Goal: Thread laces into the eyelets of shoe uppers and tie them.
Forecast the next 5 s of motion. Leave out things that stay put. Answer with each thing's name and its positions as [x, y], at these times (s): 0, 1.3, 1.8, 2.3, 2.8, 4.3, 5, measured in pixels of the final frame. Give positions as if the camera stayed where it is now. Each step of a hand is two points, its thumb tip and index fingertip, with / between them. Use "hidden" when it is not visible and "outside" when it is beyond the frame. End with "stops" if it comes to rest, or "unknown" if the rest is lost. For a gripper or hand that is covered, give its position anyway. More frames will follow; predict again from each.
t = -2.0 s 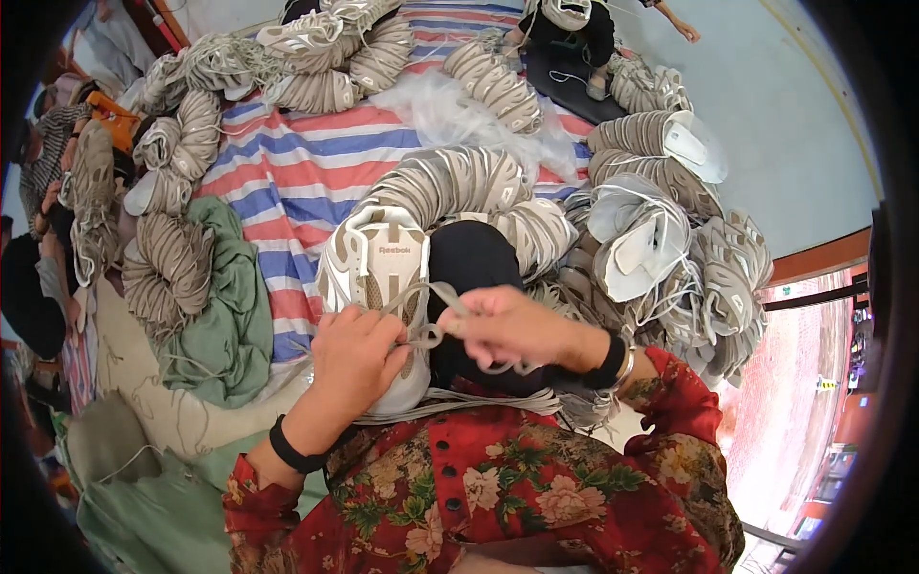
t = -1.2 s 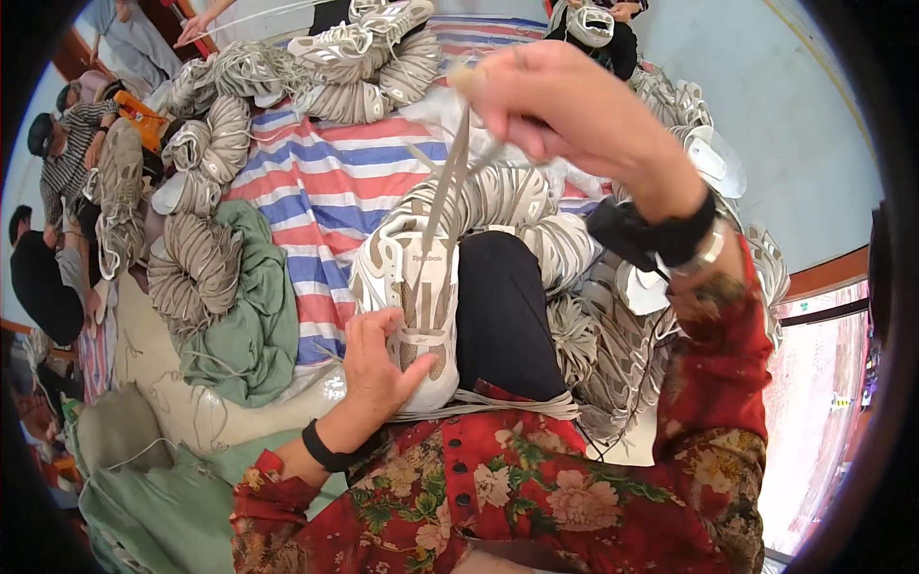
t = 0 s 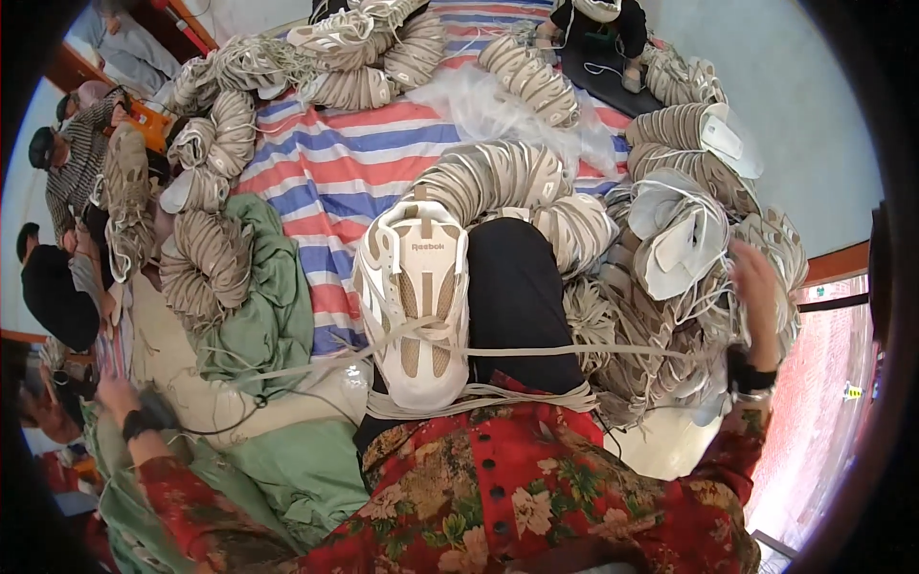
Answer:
left hand: [113, 349]/[117, 345] [373, 337]/[380, 348] [379, 331]/[383, 327] [383, 335]/[385, 323] [385, 320]/[384, 308] [395, 325]/[392, 305] [416, 280]/[408, 277]
right hand: [740, 267]/[733, 251] [465, 317]/[477, 322] [463, 323]/[470, 322] [460, 320]/[467, 317] [461, 321]/[467, 316] [469, 326]/[468, 305] [478, 323]/[472, 305]

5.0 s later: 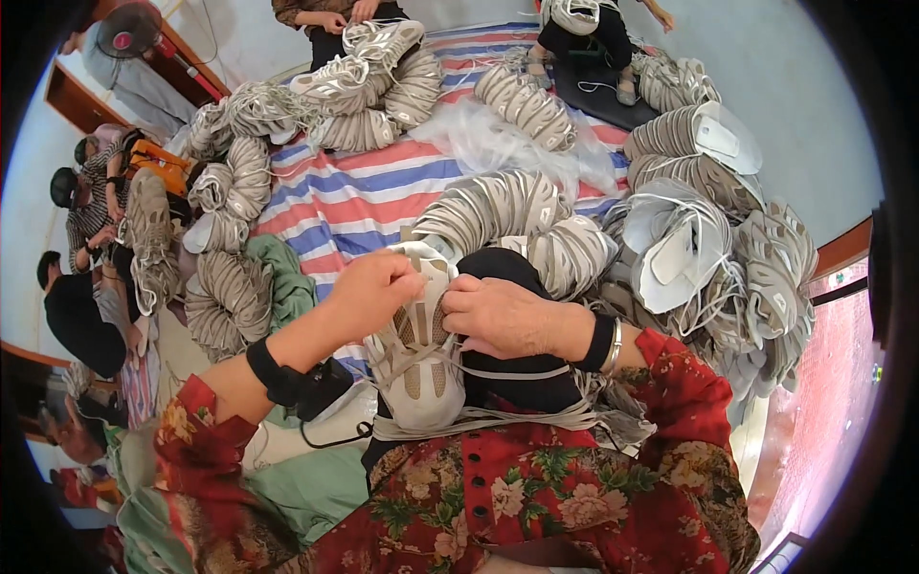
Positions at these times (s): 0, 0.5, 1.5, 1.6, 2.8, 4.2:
flat beige shoelace: [424, 354] [434, 355] [424, 360] [424, 358] [425, 363] [454, 346]
left hand: [409, 311]/[403, 308] [448, 321]/[449, 309] [386, 256]/[400, 254] [390, 261]/[404, 261] [389, 265]/[401, 255] [444, 330]/[444, 325]
right hand: [470, 348]/[462, 331] [478, 347]/[466, 331] [458, 338]/[465, 332] [459, 338]/[467, 334] [497, 218]/[481, 221] [466, 275]/[472, 268]

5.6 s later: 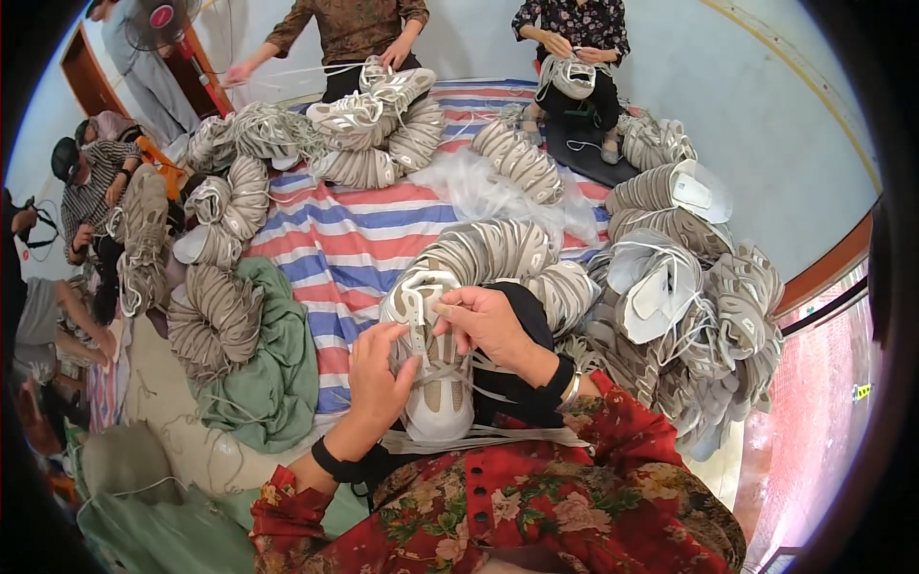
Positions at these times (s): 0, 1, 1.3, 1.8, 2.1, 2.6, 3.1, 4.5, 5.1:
flat beige shoelace: [442, 366] [483, 348] [487, 334] [495, 304] [472, 328] [450, 349] [449, 347] [453, 355] [449, 315]
left hand: [415, 362]/[404, 331] [446, 411]/[450, 402] [453, 289]/[466, 267] [484, 314]/[490, 342] [454, 307]/[463, 318] [417, 366]/[423, 355] [414, 345]/[409, 342] [415, 359]/[406, 361] [417, 362]/[408, 360]
right hand: [441, 305]/[435, 308] [693, 55]/[681, 32] unknown

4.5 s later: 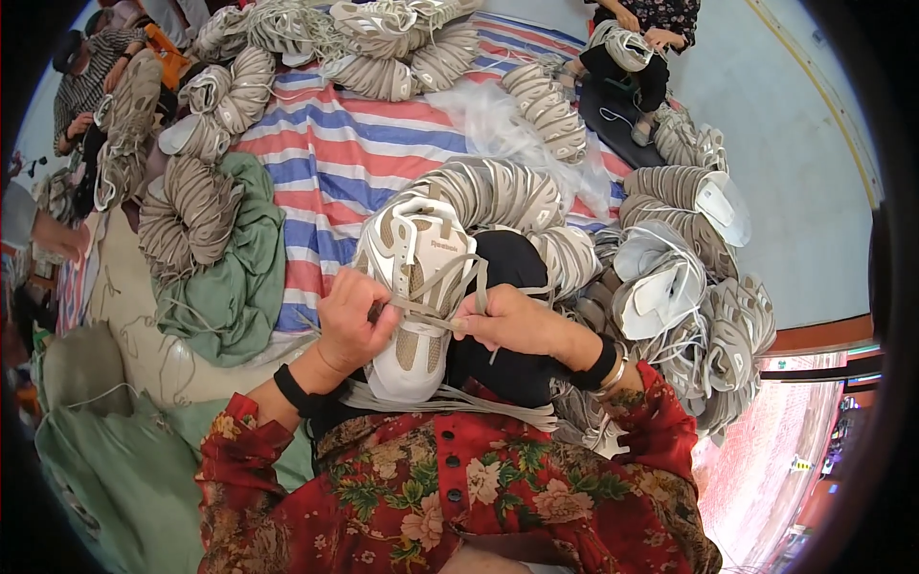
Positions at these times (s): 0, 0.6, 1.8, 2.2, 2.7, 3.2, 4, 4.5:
flat beige shoelace: [435, 304] [443, 259] [446, 245] [444, 252] [437, 265] [430, 271] [436, 293] [431, 254]
left hand: [391, 300]/[380, 301] [392, 302]/[383, 300] [431, 327]/[431, 322] [432, 317]/[431, 314] [460, 333]/[449, 326] [399, 308]/[406, 300] [415, 345]/[406, 339] [413, 288]/[415, 274]
right hand: [457, 329]/[458, 337] [514, 117]/[512, 143] [493, 191]/[487, 215] [482, 204]/[479, 225] [398, 145]/[404, 180] [421, 155]/[425, 187] [616, 214]/[598, 207] [379, 68]/[401, 124]

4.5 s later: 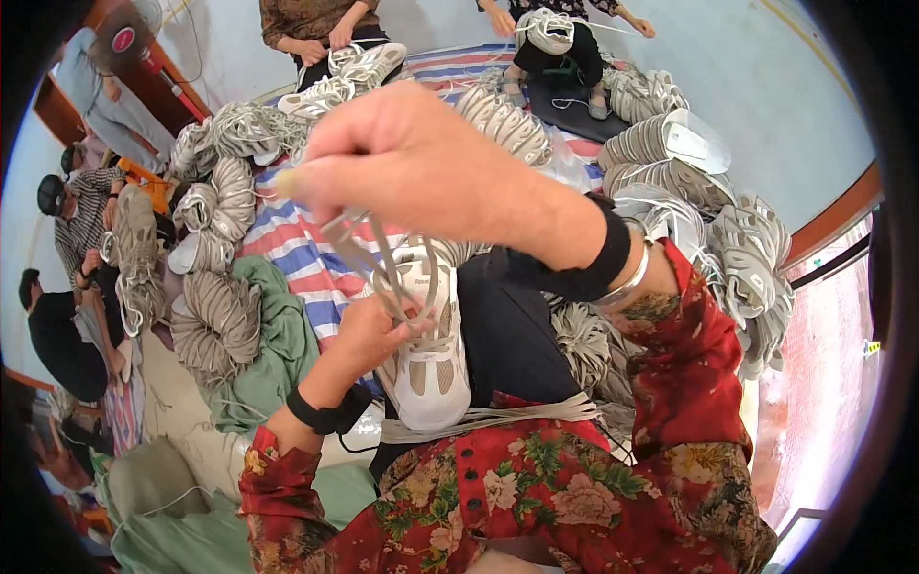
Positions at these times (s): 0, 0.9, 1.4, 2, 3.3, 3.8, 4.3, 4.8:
flat beige shoelace: [409, 294] [431, 339] [424, 344] [428, 341] [429, 336] [426, 345] [425, 341] [438, 343]
left hand: [419, 327]/[419, 315] [165, 322]/[166, 330] [275, 315]/[279, 322] [370, 330]/[381, 341] [397, 325]/[392, 337] [410, 326]/[410, 309] [403, 338]/[402, 319] [444, 277]/[442, 277]
right hand: [293, 187]/[329, 213] [714, 204]/[716, 216] [486, 299]/[470, 273] [479, 312]/[469, 301] [472, 326]/[467, 321] [473, 325]/[462, 319] [479, 327]/[462, 316] [484, 330]/[466, 321]

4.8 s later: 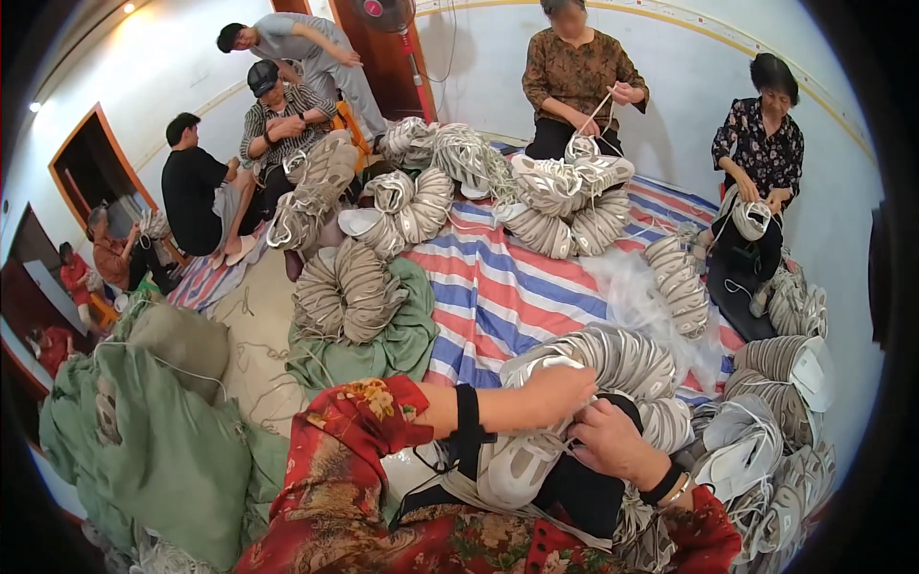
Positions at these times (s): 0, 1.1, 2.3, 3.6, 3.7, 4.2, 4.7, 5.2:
flat beige shoelace: [543, 441] [545, 434] [558, 422] [552, 425] stops
left hand: [581, 395]/[578, 393] [554, 393]/[551, 394] [484, 353]/[504, 348] [532, 397]/[536, 386] [527, 402]/[534, 388] [501, 387]/[502, 383] [455, 325]/[461, 322] [468, 358]/[476, 355]
right hand: [582, 452]/[576, 437] [580, 422]/[573, 405] [636, 432]/[628, 432] [631, 416]/[633, 423] [650, 409]/[650, 417] [554, 465]/[549, 475] [592, 425]/[594, 422] [575, 454]/[577, 450]

